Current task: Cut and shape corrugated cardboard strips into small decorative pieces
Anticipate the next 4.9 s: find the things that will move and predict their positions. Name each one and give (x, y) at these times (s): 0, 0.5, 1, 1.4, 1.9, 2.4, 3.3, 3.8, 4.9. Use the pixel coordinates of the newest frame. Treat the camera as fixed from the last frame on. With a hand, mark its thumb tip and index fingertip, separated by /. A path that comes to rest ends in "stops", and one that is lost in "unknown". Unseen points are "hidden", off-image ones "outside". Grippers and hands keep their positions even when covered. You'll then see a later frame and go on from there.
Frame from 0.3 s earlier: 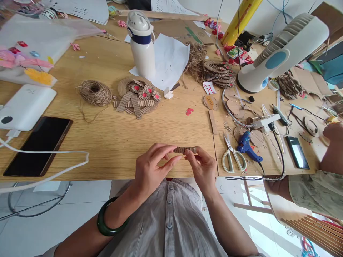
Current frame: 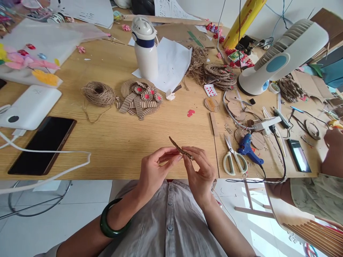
corrugated cardboard strip: (181, 149) (176, 151) (181, 148) (219, 145) (237, 159) (176, 148) (168, 89) (177, 99) (177, 97)
left hand: (181, 156)/(180, 151) (175, 154)/(176, 155) (172, 151)/(173, 157) (202, 168)/(199, 174) (217, 168)/(216, 173) (163, 148)/(164, 150) (174, 99)/(175, 105) (180, 111)/(182, 111) (179, 108)/(180, 110)
right hand: (185, 156)/(181, 152) (181, 161)/(176, 155) (192, 148)/(189, 152) (238, 150)/(233, 152) (258, 161)/(249, 163) (192, 147)/(185, 151) (177, 114)/(172, 103) (180, 108)/(177, 108) (178, 106)/(175, 108)

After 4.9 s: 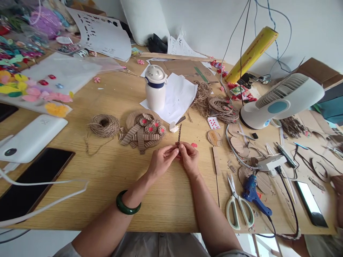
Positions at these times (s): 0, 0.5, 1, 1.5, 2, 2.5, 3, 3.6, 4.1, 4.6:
corrugated cardboard strip: (180, 136) (175, 135) (179, 145) (177, 147) (176, 148) (175, 147) (178, 143) (177, 145) (167, 142) (167, 142)
left hand: (181, 149)/(181, 147) (176, 145)/(175, 141) (180, 150)/(179, 148) (175, 145)/(176, 139) (175, 145)/(177, 142) (174, 144)/(175, 142) (175, 146)/(175, 146) (170, 145)/(168, 149) (174, 149)/(173, 152) (174, 148)/(175, 151)
right hand: (180, 145)/(176, 144) (176, 148)/(172, 148) (184, 145)/(180, 141) (175, 150)/(175, 147) (176, 149)/(174, 147) (174, 151)/(173, 144) (176, 149)/(175, 140) (176, 150)/(176, 141) (175, 150)/(174, 149) (177, 149)/(172, 147)

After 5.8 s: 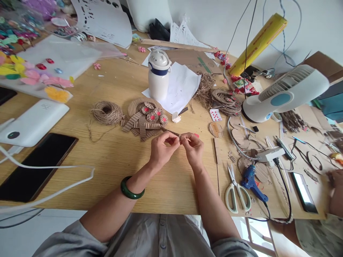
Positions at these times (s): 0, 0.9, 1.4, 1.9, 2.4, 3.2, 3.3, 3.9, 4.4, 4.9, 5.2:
corrugated cardboard strip: (171, 132) (170, 192) (164, 192) (164, 195) (171, 195) (169, 190) (168, 191) (168, 191) (168, 193) (171, 195) (173, 202)
left hand: (178, 139)/(177, 142) (169, 196)/(166, 201) (171, 207)/(172, 213) (173, 208)/(174, 212) (173, 208)/(171, 212) (172, 206)/(174, 205) (172, 207)/(174, 207) (172, 204)/(171, 211) (171, 200)/(167, 208) (173, 204)/(171, 207) (170, 201)/(168, 208)
right hand: (181, 136)/(181, 140) (172, 195)/(173, 198) (176, 209)/(173, 208) (177, 203)/(175, 207) (178, 208)/(174, 215) (178, 204)/(173, 209) (178, 204)/(173, 210) (175, 200)/(175, 205) (174, 202)/(174, 206) (175, 203)/(175, 206) (177, 205)/(177, 206)

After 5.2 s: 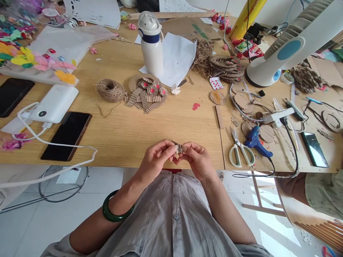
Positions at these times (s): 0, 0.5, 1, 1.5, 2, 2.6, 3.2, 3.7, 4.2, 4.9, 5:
corrugated cardboard strip: (178, 148) (176, 145) (176, 146) (177, 143) (176, 143) (185, 138) (187, 137) (179, 141) (178, 137) (169, 135) (170, 135)
left hand: (175, 146)/(175, 154) (178, 148)/(175, 153) (172, 142)/(173, 151) (178, 152)/(176, 150) (171, 150)/(176, 146) (173, 150)/(177, 148) (172, 150)/(176, 151) (174, 148)/(173, 140) (170, 142)/(169, 142) (175, 147)/(174, 149) (174, 147)/(173, 152)
right hand: (181, 146)/(182, 152) (177, 146)/(179, 151) (180, 144)/(178, 152) (181, 147)/(180, 152) (180, 147)/(178, 151) (180, 149)/(176, 152) (178, 150)/(174, 153) (179, 147)/(175, 152) (177, 148)/(173, 147) (178, 149)/(174, 148) (179, 149)/(175, 149)

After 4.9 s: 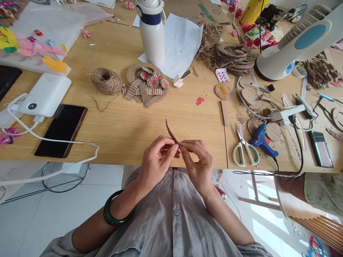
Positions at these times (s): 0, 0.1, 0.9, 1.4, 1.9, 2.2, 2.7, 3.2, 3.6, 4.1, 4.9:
corrugated cardboard strip: (171, 133) (172, 134) (174, 140) (177, 140) (178, 143) (180, 143) (184, 144) (185, 142) (188, 145) (193, 141) (194, 140)
left hand: (178, 146)/(177, 149) (177, 147)/(175, 151) (175, 146)/(175, 153) (177, 149)/(176, 157) (178, 145)/(177, 151) (175, 145)/(174, 154) (179, 143)/(175, 152) (177, 144)/(177, 152) (176, 142)/(173, 152) (178, 145)/(177, 155) (178, 145)/(178, 155)
right hand: (181, 149)/(177, 148) (182, 148)/(178, 149) (186, 146)/(184, 148) (184, 144)/(181, 146) (183, 147)/(179, 142) (184, 144)/(182, 142) (183, 147)/(181, 145) (189, 141)/(191, 133) (182, 143)/(179, 141) (186, 140)/(182, 142) (182, 140)/(179, 142)

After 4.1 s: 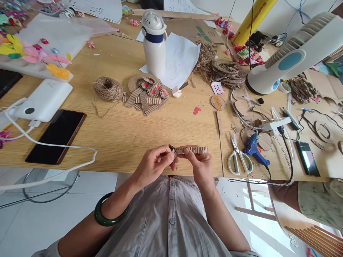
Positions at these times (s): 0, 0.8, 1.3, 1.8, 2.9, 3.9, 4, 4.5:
corrugated cardboard strip: (190, 150) (191, 149) (192, 146) (200, 142) (184, 147) (177, 149) (176, 149) (173, 146)
thin paper backing strip: (174, 156) (173, 154) (174, 154) (168, 152) (173, 131) stops
left hand: (176, 153)/(174, 163) (176, 153)/(175, 163) (176, 151)/(174, 161) (170, 145)/(174, 153) (181, 146)/(182, 143) (174, 146)/(173, 135) (175, 146)/(173, 136) (167, 141)/(166, 130)
right hand: (183, 148)/(180, 150) (180, 148)/(177, 150) (180, 145)/(177, 151) (190, 142)/(187, 144) (186, 153)/(182, 154) (187, 154)/(183, 152) (185, 154)/(182, 152) (201, 147)/(193, 147)

